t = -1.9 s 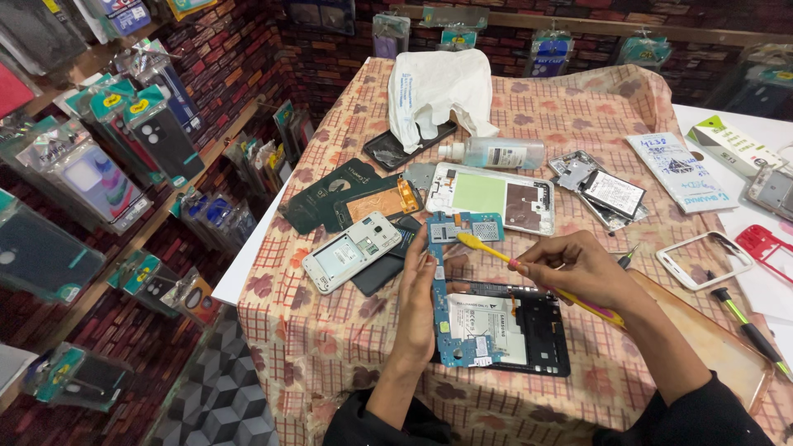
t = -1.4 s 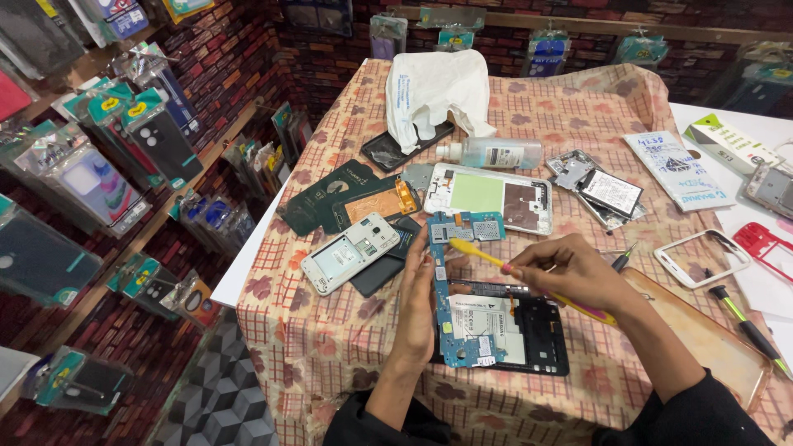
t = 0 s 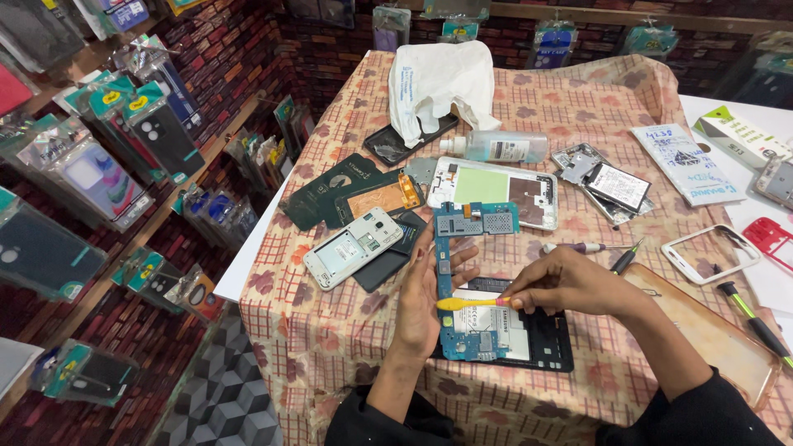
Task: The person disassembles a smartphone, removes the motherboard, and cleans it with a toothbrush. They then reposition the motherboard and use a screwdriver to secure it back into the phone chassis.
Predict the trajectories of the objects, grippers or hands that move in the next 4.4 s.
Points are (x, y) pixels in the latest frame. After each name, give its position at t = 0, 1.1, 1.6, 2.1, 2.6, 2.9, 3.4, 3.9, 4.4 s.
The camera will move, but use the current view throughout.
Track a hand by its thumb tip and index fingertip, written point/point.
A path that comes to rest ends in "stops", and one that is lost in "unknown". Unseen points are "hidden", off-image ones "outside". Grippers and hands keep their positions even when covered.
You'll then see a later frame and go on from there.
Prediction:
yellow and pink toothbrush: (514, 301) (518, 320) (514, 307) (520, 303) (533, 312) (545, 316) (554, 312) (552, 303) (562, 221)
left hand: (420, 250)/(441, 219) (426, 251)/(438, 218) (449, 262)/(439, 222) stops
right hand: (517, 305)/(507, 300) (522, 326)/(510, 318) (519, 312)/(504, 299) (527, 306)/(511, 294) (539, 313)/(521, 302) (552, 310)/(537, 300) (555, 311)/(543, 300) (558, 302)/(552, 294) (569, 224)/(562, 219)

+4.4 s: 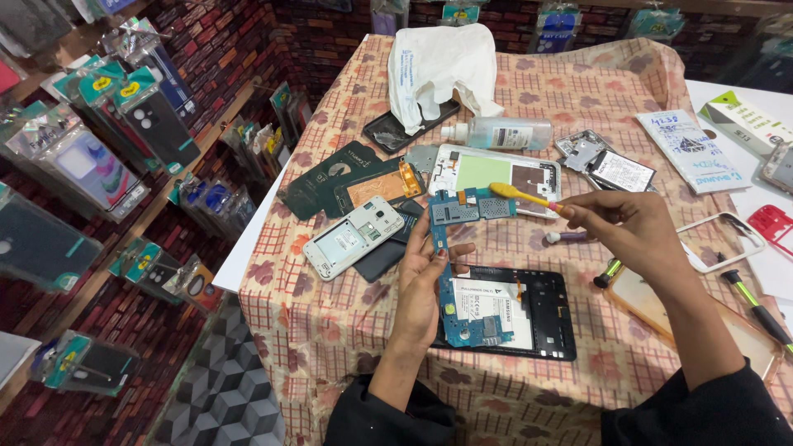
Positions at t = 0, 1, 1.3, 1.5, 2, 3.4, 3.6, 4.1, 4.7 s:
blue motherboard: (444, 269) (433, 271) (440, 280) (437, 283) (442, 294) (454, 305) (452, 296) (444, 293) (432, 285)
yellow and pink toothbrush: (564, 209) (566, 203) (548, 219) (555, 220) (535, 237) (519, 226) (526, 231) (529, 249) (523, 264)
left hand: (445, 251)/(433, 209) (426, 251)/(410, 212) (427, 245)/(422, 212) (424, 243)/(429, 226) (438, 246)/(456, 247) (476, 275)/(495, 267) (468, 272)/(486, 256) (457, 264)/(476, 245) (431, 240)/(456, 220)
right hand: (570, 213)/(564, 207) (568, 206)/(562, 196) (552, 227)/(543, 208) (560, 228)/(547, 215) (540, 247)/(526, 228) (525, 235)/(518, 216) (531, 237)/(523, 223) (540, 254)/(532, 247) (532, 271)/(523, 261)

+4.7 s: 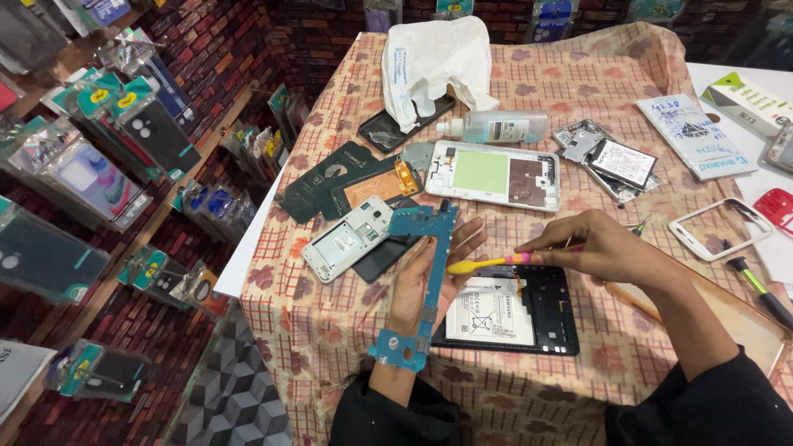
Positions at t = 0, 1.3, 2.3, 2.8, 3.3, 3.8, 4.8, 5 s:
yellow and pink toothbrush: (527, 258) (520, 300) (493, 325) (494, 326) (515, 311) (515, 294) (518, 271) (519, 297)
left hand: (432, 237)/(457, 217) (427, 239)/(441, 227) (421, 239)/(433, 228) (423, 239)/(434, 228) (423, 238)/(433, 227) (419, 239)/(426, 225) (420, 239)/(429, 227) (425, 244)/(434, 229)
right hand: (535, 265)/(526, 255) (531, 307)/(512, 296) (508, 328)/(490, 314) (510, 329)/(490, 314) (533, 316)/(510, 301) (532, 296)/(518, 286) (535, 275)/(527, 272) (539, 299)/(519, 286)

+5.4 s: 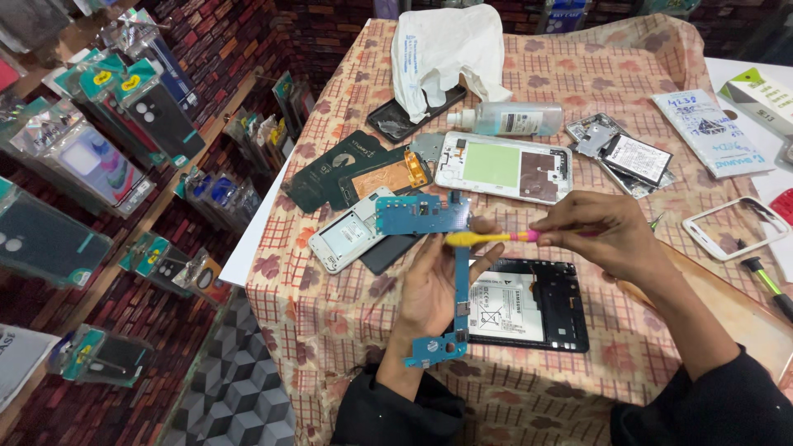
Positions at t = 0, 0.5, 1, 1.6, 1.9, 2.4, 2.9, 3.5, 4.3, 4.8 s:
blue motherboard: (462, 276) (458, 278) (465, 282) (470, 284) (468, 285) (472, 288) (481, 295) (469, 284) (509, 226) (533, 222)
yellow and pink toothbrush: (530, 235) (532, 248) (543, 248) (553, 224) (544, 260) (530, 223) (522, 225) (536, 201) stops
left hand: (435, 231)/(468, 218) (426, 224)/(464, 205) (438, 227)/(476, 214) (446, 228)/(480, 218) (447, 232)/(478, 215) (469, 254)/(486, 242) (489, 265)/(508, 256) (451, 240)/(453, 222) (441, 233)/(434, 209) (460, 238)/(466, 227)
right hand: (547, 240)/(539, 230) (549, 253)/(541, 242) (560, 251)/(554, 242) (570, 230)/(564, 222) (565, 261)/(556, 253) (546, 229)/(540, 221) (533, 232)/(531, 222) (549, 213)/(540, 195) (588, 199)/(588, 183) (612, 172)/(626, 145)

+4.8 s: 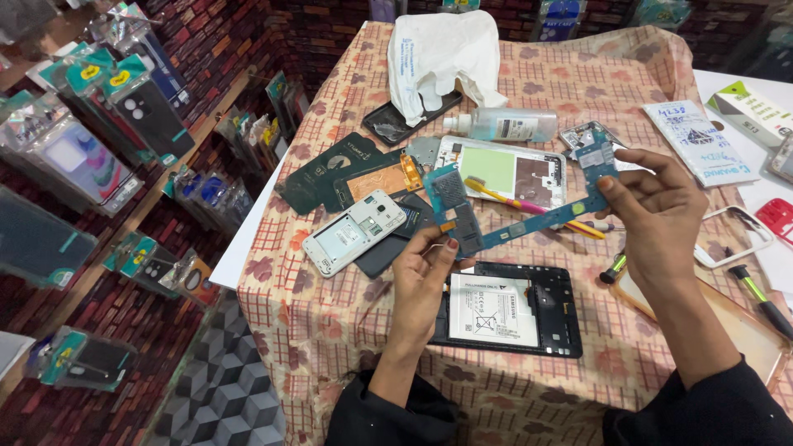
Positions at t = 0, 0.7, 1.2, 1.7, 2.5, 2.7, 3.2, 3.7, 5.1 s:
blue motherboard: (527, 227) (514, 220) (486, 230) (586, 301) (492, 236) (493, 257) (494, 269) (493, 271) (500, 278)
left hand: (454, 242)/(459, 231) (441, 241)/(441, 226) (404, 231)/(411, 219) (491, 302)/(509, 270) (431, 259)/(426, 238) (430, 273)/(425, 248) (434, 283)/(426, 257) (434, 282)/(427, 262) (429, 287)/(422, 280)
right hand: (604, 179)/(618, 153) (586, 186)/(597, 155) (563, 203)/(577, 164) (538, 224)/(527, 203) (533, 245)/(524, 237) (527, 266)/(518, 256) (526, 279)/(517, 262) (530, 284)/(531, 271) (553, 362)/(538, 279)

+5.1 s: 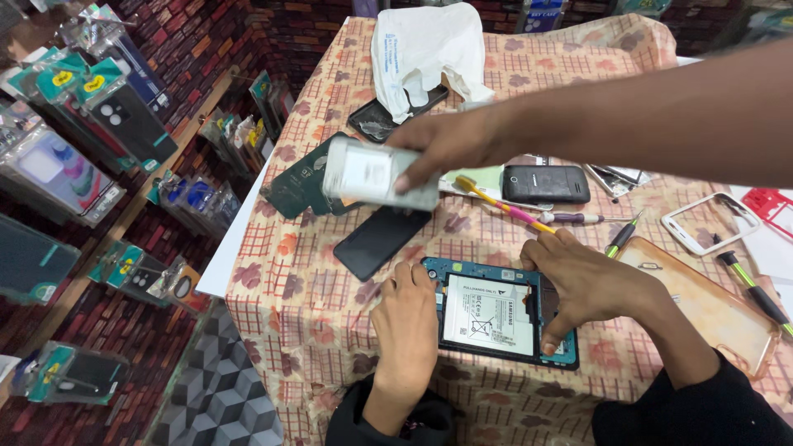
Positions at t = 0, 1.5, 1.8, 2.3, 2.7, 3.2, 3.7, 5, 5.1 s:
black and green screwdriver: (622, 237) (622, 237) (622, 237) (604, 253) (599, 215) (542, 222) (537, 223) (527, 225) (523, 226)
left hand: (422, 285)/(414, 279) (491, 348)/(472, 274) (474, 348)/(457, 270) (491, 373)/(490, 276) (519, 369)/(515, 274) (529, 363)/(525, 296) (531, 363)/(524, 300) (531, 362)/(487, 278) (530, 362)/(486, 279)
right hand: (548, 355)/(531, 272) (527, 319)/(533, 273) (533, 287)/(530, 269) (599, 287)/(594, 249) (594, 202)/(592, 203) (549, 211)/(545, 203) (534, 212)/(532, 181) (524, 242)/(543, 190) (521, 245)/(537, 193)

